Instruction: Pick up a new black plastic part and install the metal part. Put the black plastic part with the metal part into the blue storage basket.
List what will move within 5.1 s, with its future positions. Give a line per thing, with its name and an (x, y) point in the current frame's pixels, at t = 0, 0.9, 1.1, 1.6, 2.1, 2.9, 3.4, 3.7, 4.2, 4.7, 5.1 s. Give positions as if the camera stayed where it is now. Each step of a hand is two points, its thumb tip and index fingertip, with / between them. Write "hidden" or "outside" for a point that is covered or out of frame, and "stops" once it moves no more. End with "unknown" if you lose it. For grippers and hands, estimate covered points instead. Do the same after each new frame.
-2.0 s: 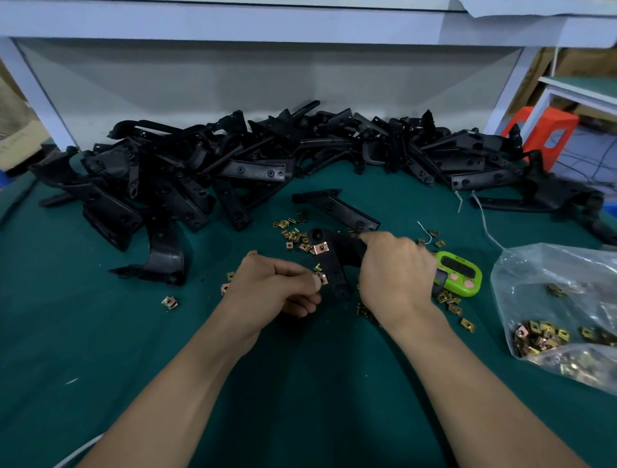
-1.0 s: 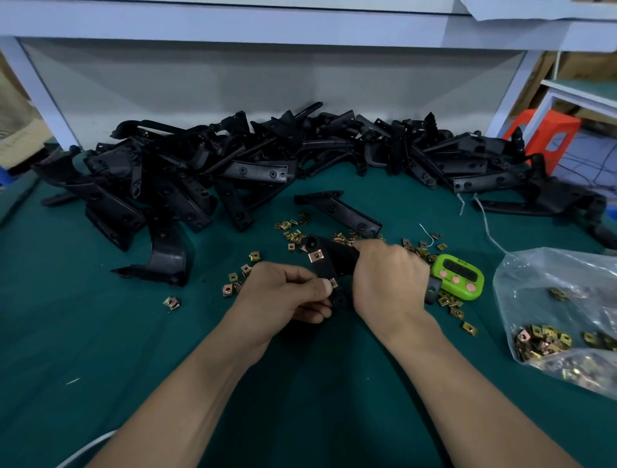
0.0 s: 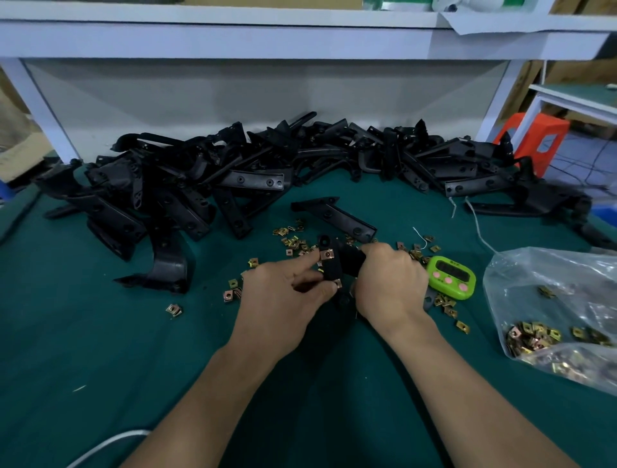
black plastic bracket: (349, 261) outside outside hidden hidden hidden hidden hidden hidden hidden hidden
black plastic bracket: (336, 217) (336, 217) (336, 217) (336, 217) (336, 217) (304, 198) (360, 218) (360, 242) (357, 253) (339, 267) (362, 251)
left hand: (334, 284)/(323, 247) (587, 262)/(577, 251) outside outside (423, 213)/(449, 207) (291, 239)/(283, 227) (269, 241)/(283, 237) (300, 274)/(295, 268) (290, 258)/(300, 252) (318, 283)/(325, 273) (325, 265)/(334, 250)
right hand: (368, 280)/(361, 267) outside/(595, 314) outside outside (449, 206)/(428, 207) (308, 206)/(309, 188) (339, 232)/(352, 237) (364, 254)/(378, 245) (361, 267)/(358, 255) (345, 278)/(344, 267) (332, 261)/(333, 263)

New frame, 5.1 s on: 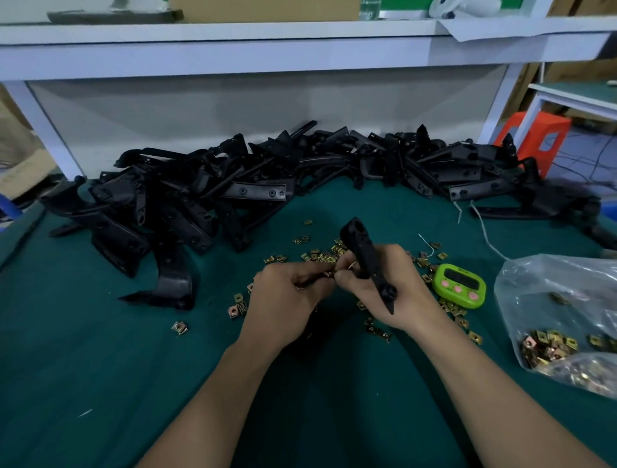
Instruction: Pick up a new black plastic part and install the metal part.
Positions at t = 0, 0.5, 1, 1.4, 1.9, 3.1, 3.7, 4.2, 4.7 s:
black plastic bracket: (368, 262) (360, 273) (356, 273) (370, 265) (365, 269) (357, 272) (353, 275) (349, 280) (348, 278)
left hand: (331, 278)/(340, 262) (297, 248)/(317, 260) (319, 276)/(324, 258) (298, 283)/(314, 256) (309, 285)/(313, 281) (334, 271)/(336, 273) (332, 271)/(334, 273) (335, 274)/(335, 282) (334, 267)/(344, 279)
right hand: (338, 273)/(340, 275) (365, 289)/(348, 258) (366, 290)/(351, 257) (382, 280)/(372, 263) (373, 283)/(367, 268) (366, 287)/(355, 260) (377, 278)/(356, 264) (379, 278)/(356, 270) (365, 282)/(346, 269)

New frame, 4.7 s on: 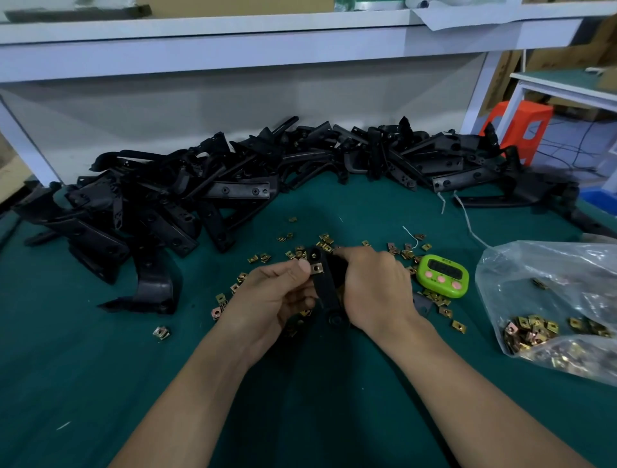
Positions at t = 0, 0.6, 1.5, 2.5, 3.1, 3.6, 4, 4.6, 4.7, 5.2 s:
black plastic bracket: (334, 274) (373, 240) (357, 265) (360, 262) (355, 264) (351, 267) (352, 266) (349, 273) (348, 273) (347, 266)
brass metal clip: (317, 268) (366, 218) (345, 245) (348, 246) (341, 252) (334, 259) (336, 260) (331, 268) (330, 269) (332, 256)
brass metal clip: hidden hidden hidden (314, 263) (329, 281) (333, 289) (335, 290) (336, 300) (335, 302) (334, 290)
left hand: (314, 263)/(326, 274) (301, 250)/(320, 268) (296, 264)/(305, 262) (306, 259)/(322, 267) (331, 285)/(330, 264) (336, 300)/(337, 274) (337, 301)/(334, 275) (335, 311)/(334, 279) (334, 313)/(331, 276) (336, 295)/(334, 264)
right hand: (349, 277)/(329, 264) (367, 258)/(365, 247) (346, 282)/(346, 278) (369, 276)/(356, 261) (370, 268)/(360, 256) (373, 268)/(360, 260) (374, 271)/(364, 264) (373, 270)/(359, 268) (371, 271)/(355, 268) (371, 269)/(354, 259)

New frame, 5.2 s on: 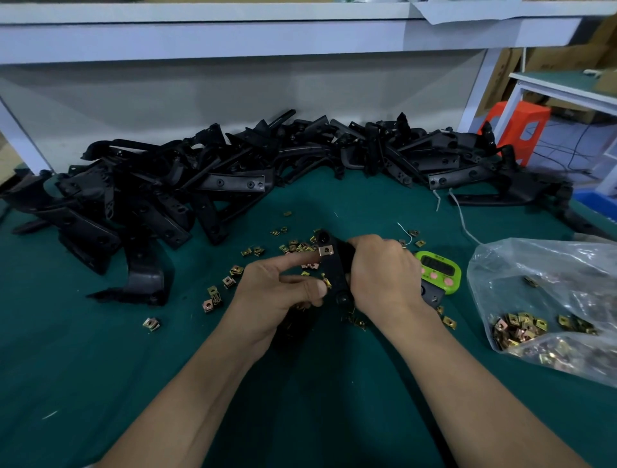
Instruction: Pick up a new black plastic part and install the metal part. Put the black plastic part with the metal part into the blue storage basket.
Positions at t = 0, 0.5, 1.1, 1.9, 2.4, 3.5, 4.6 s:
black plastic bracket: (340, 261) (342, 262) (344, 256) (340, 259) (381, 248) hidden hidden
brass metal clip: (326, 251) (326, 253) (329, 245) (324, 249) (343, 213) hidden hidden
left hand: (328, 289)/(327, 258) (330, 289)/(333, 282) (332, 273)/(324, 264) (332, 283)/(335, 273) (344, 236)/(351, 227) (596, 190)/outside (288, 246)/(291, 240)
right hand: (364, 265)/(347, 254) (374, 265)/(361, 262) (372, 261)/(359, 257) (357, 268)/(347, 258) (378, 279)/(369, 241) outside (306, 193)/(315, 158)

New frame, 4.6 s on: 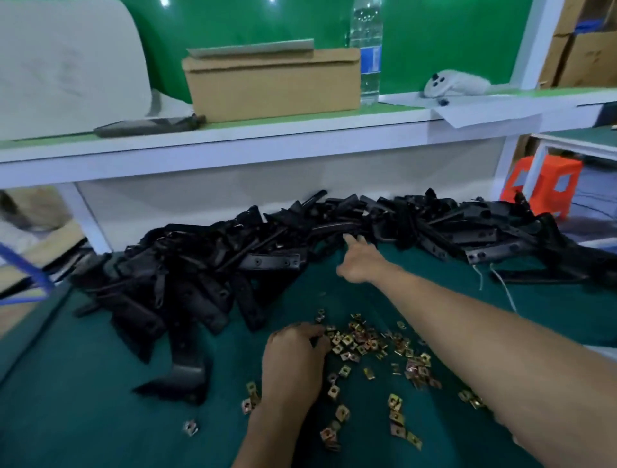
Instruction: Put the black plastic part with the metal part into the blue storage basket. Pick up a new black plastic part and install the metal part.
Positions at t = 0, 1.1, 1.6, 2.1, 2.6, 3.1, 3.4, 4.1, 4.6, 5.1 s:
black plastic bracket: (333, 243) (377, 314) (361, 340) (376, 350) (377, 354) (374, 358) (373, 359) (373, 358) (372, 357) (367, 367)
brass metal clip: hidden hidden hidden (328, 372) (341, 375) (338, 359) (341, 362) (342, 362) (343, 360) (357, 343)
left hand: (326, 335)/(328, 327) (313, 337)/(318, 333) (328, 367)/(318, 390) (337, 378)/(341, 367) (353, 386)/(342, 375) (336, 357)/(356, 377) (333, 353)/(354, 377) (334, 351)/(355, 381) (336, 350)/(356, 380) (342, 355)/(357, 380)
right hand: (340, 270)/(348, 234) (416, 309)/(412, 299) (389, 377)/(376, 324) (384, 369)/(385, 355) (387, 374)/(380, 348) (393, 374)/(379, 356) (398, 367)/(382, 356) (393, 375)/(379, 358) (394, 373)/(380, 355) (397, 377)/(381, 367)

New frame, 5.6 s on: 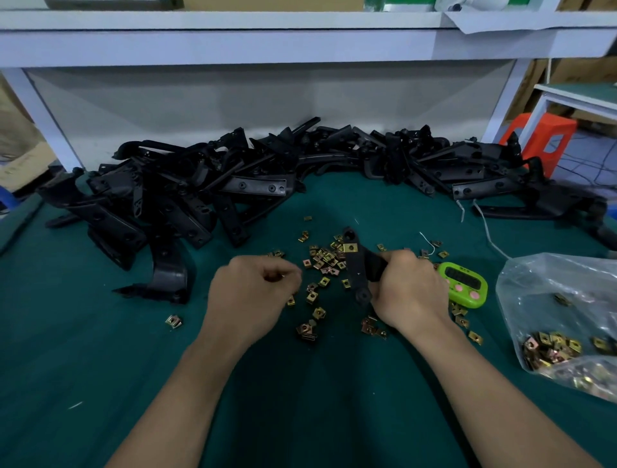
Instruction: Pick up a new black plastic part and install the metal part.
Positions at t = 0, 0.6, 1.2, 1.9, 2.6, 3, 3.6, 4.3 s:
black plastic bracket: (366, 264) (374, 261) (362, 262) (370, 264) (369, 266) (372, 262) (364, 267) (353, 273)
brass metal clip: (350, 248) (361, 239) (348, 238) (351, 253) (349, 253) (353, 251) (343, 260) (329, 266)
brass metal clip: hidden (314, 291) (326, 281) (331, 276) (345, 288) (345, 289) (347, 294) (347, 294)
left hand: (298, 272)/(308, 266) (316, 291)/(315, 283) (326, 285)/(326, 280) (332, 285)/(331, 279) (348, 301)/(344, 283) (347, 302)/(345, 288) (348, 305)/(343, 284) (348, 305)/(344, 279)
right hand: (373, 281)/(372, 267) (372, 275)/(375, 270) (351, 274)/(359, 280) (380, 277)/(376, 271) (384, 278)/(375, 266) (389, 278)/(382, 271) (399, 274)/(383, 271) (387, 277)/(368, 272)

